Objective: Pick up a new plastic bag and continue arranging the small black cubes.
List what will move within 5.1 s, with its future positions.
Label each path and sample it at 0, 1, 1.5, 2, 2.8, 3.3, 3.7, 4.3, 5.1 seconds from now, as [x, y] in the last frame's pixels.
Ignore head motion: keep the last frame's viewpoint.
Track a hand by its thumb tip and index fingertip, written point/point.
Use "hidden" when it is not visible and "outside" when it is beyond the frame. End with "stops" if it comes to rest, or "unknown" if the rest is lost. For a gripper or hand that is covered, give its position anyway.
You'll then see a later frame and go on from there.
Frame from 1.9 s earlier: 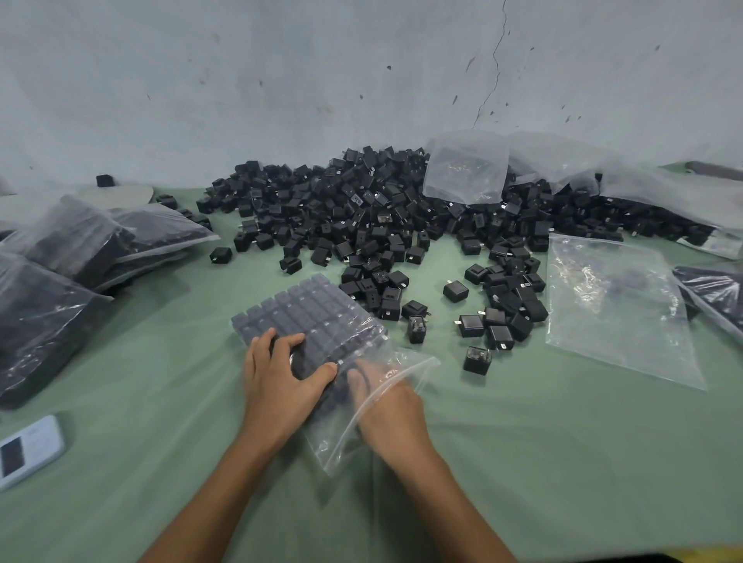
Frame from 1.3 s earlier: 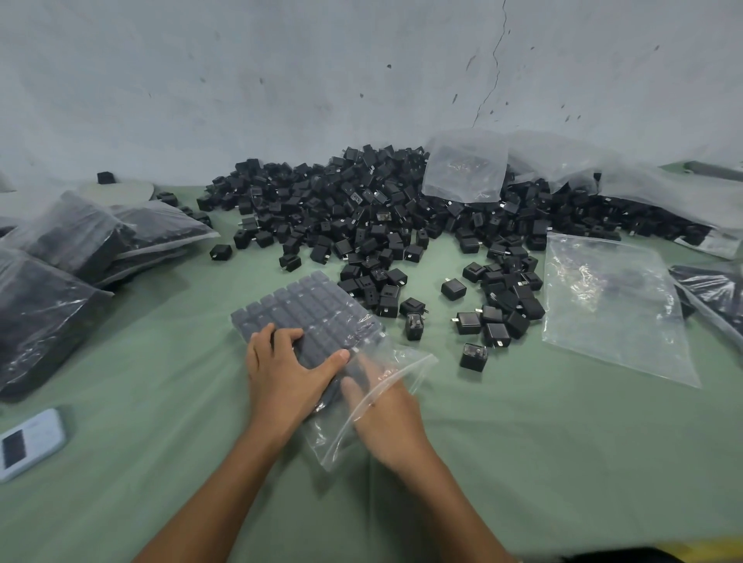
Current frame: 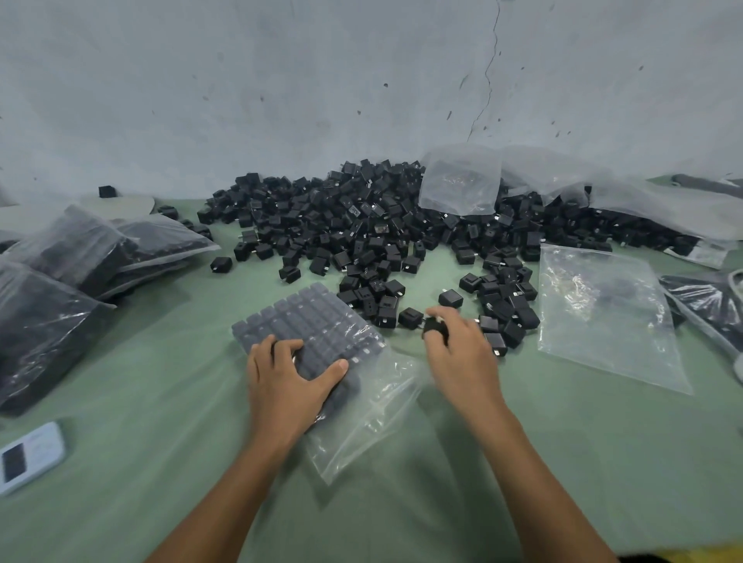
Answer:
small black cube: [472, 366] [472, 366] [472, 366] [472, 366] [472, 366] [472, 366] [472, 366] [470, 366] [466, 398]
left hand: [342, 362]/[301, 343] [342, 363]/[300, 345] [341, 363]/[299, 344] [341, 362]/[299, 344] [341, 362]/[299, 343] [342, 361]/[301, 344] [359, 352]/[310, 328] stops
right hand: [432, 330]/[423, 312] [377, 388]/[372, 382] [377, 382]/[369, 358] [373, 385]/[369, 363] [373, 388]/[362, 363] [372, 390]/[363, 360] [370, 389]/[362, 371] [480, 374]/[474, 356] [452, 405]/[457, 379]

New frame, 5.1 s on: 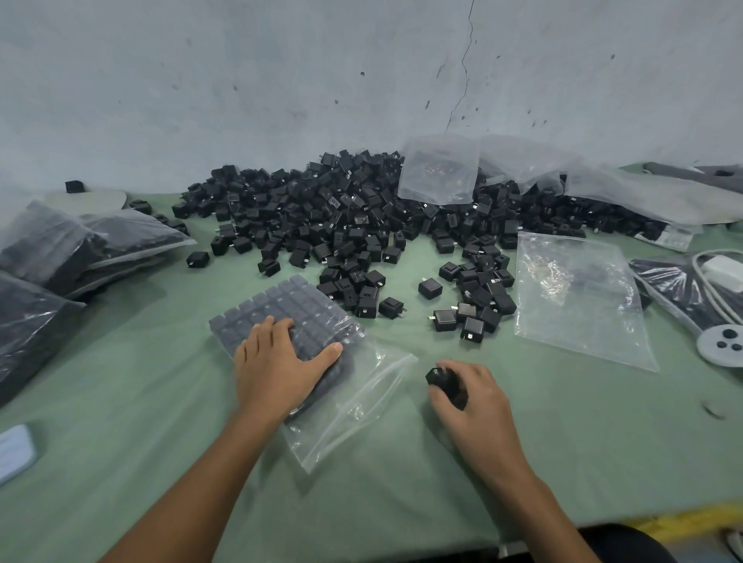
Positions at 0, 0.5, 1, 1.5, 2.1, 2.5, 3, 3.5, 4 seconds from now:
small black cube: [445, 383] [379, 403] [375, 379] hidden hidden hidden hidden hidden hidden
left hand: [338, 343]/[288, 319] [338, 343]/[288, 319] [338, 343]/[288, 318] [339, 343]/[289, 318] [338, 343]/[288, 317] [338, 345]/[287, 318] [344, 337]/[301, 323] [356, 333]/[303, 307] [355, 333]/[302, 306]
right hand: [431, 391]/[435, 365] [371, 407]/[365, 396] [366, 381]/[370, 386] [373, 372]/[381, 373] [369, 373]/[365, 361] [373, 381]/[371, 371] [375, 378]/[372, 374] [397, 392]/[387, 394] [406, 313]/[377, 296]

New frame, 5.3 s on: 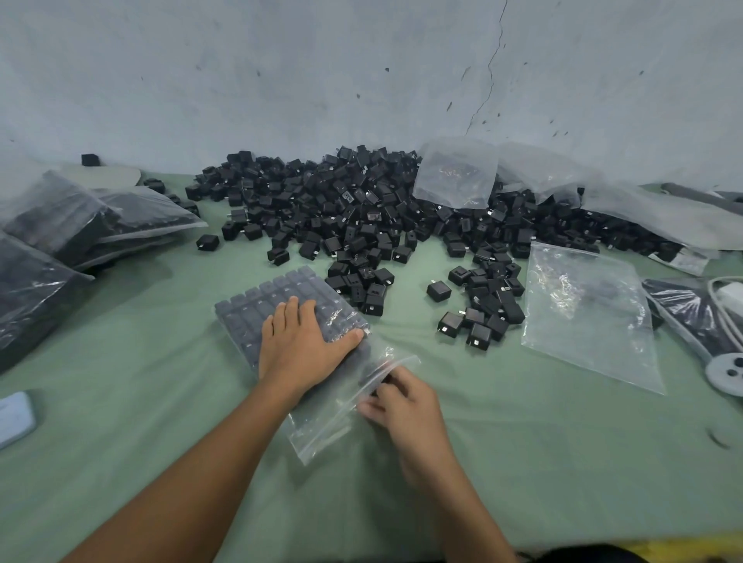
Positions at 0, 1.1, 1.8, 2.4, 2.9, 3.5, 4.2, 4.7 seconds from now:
small black cube: [450, 324] [450, 324] [450, 324] [450, 324] [450, 324] [444, 331] [360, 417] [347, 408]
right hand: [379, 391]/[356, 374] [404, 362]/[401, 332] [389, 353]/[396, 347] [383, 348]/[398, 352] [396, 364]/[398, 349] [437, 335]/[432, 320] [360, 427]/[336, 386] [332, 414]/[341, 407]

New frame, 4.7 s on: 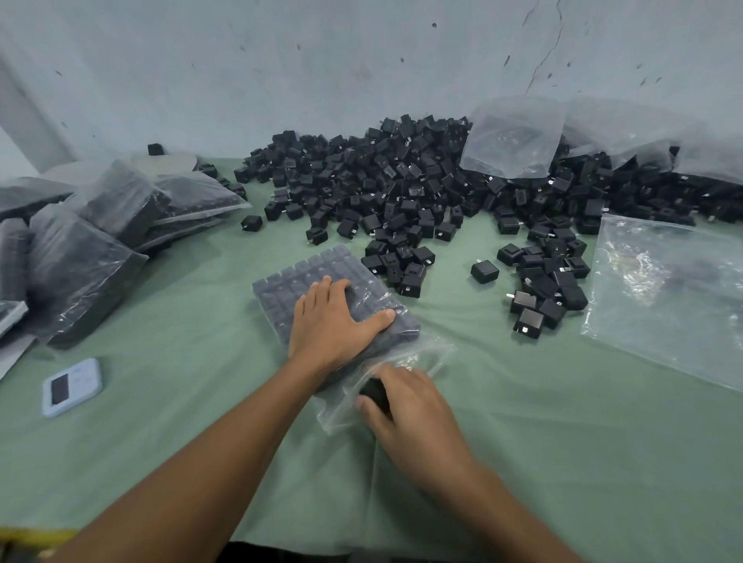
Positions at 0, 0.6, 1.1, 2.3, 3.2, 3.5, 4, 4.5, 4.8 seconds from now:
small black cube: [374, 394] [365, 396] [360, 401] [325, 394] [330, 410] stops
left hand: [392, 311]/[348, 281] [355, 305]/[346, 279] [360, 309]/[347, 281] [340, 463]/[327, 450] [306, 424]/[307, 417] [308, 380]/[301, 395] [308, 378]/[300, 399] [323, 361]/[315, 329] [321, 372]/[313, 331]
right hand: [358, 398]/[368, 392] [360, 408]/[358, 393] [342, 399]/[356, 407] [342, 418]/[348, 415] [337, 418]/[332, 396] [339, 423]/[332, 388] [328, 418]/[330, 400] [326, 414]/[330, 396] [333, 421]/[334, 409]

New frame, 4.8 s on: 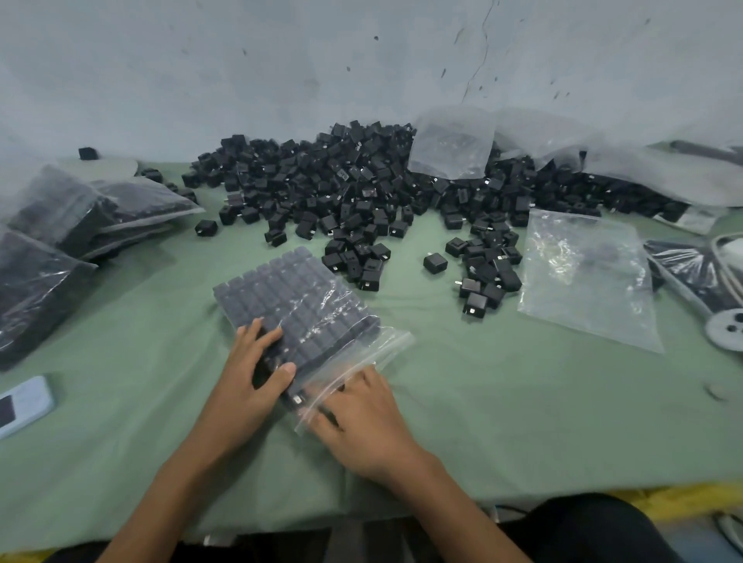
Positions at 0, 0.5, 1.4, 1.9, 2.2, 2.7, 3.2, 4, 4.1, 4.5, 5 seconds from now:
small black cube: [475, 305] [470, 305] [401, 412] [331, 388] [321, 386] [312, 389] [309, 389] [309, 389] [309, 389] [309, 389] hidden
small black cube: [470, 288] [470, 288] [470, 288] [470, 288] [470, 288] [470, 288] [470, 288] [455, 301] [462, 308] [372, 409] [332, 380]
right hand: [306, 407]/[306, 398] [465, 315]/[467, 288] [398, 403]/[392, 397] [338, 384]/[328, 367] [326, 393]/[318, 372] [326, 398]/[305, 376] [352, 389]/[338, 393] [445, 309]/[449, 301] [452, 314]/[454, 307] [381, 402]/[369, 391] [338, 381]/[328, 362]

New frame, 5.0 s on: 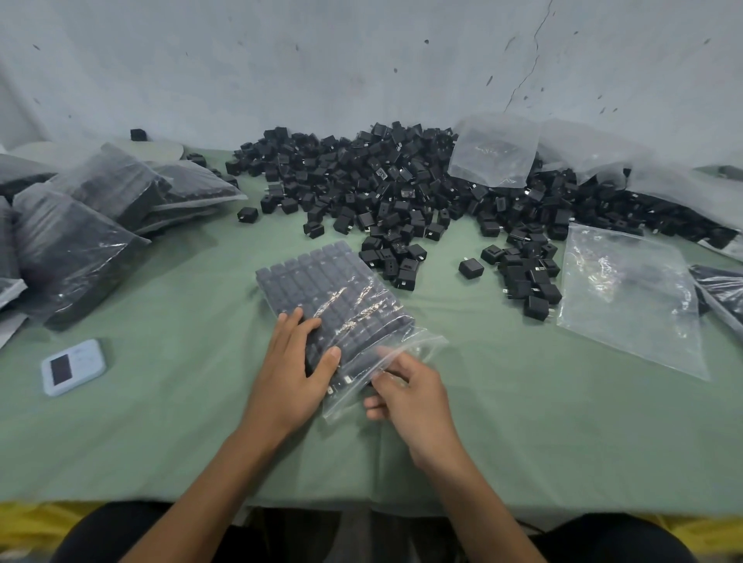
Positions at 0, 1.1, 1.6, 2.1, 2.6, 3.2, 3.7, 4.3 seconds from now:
small black cube: [536, 308] [536, 308] [536, 308] [536, 308] [536, 308] [536, 308] [528, 303] [518, 308]
left hand: [333, 349]/[317, 318] [334, 350]/[319, 319] [357, 344]/[321, 316] stops
right hand: [375, 374]/[366, 354] [365, 372]/[363, 357] [366, 380]/[348, 358] [371, 378]/[350, 354] [371, 380]/[351, 351] [393, 383]/[379, 383] [506, 319]/[517, 294] [520, 307]/[514, 300]

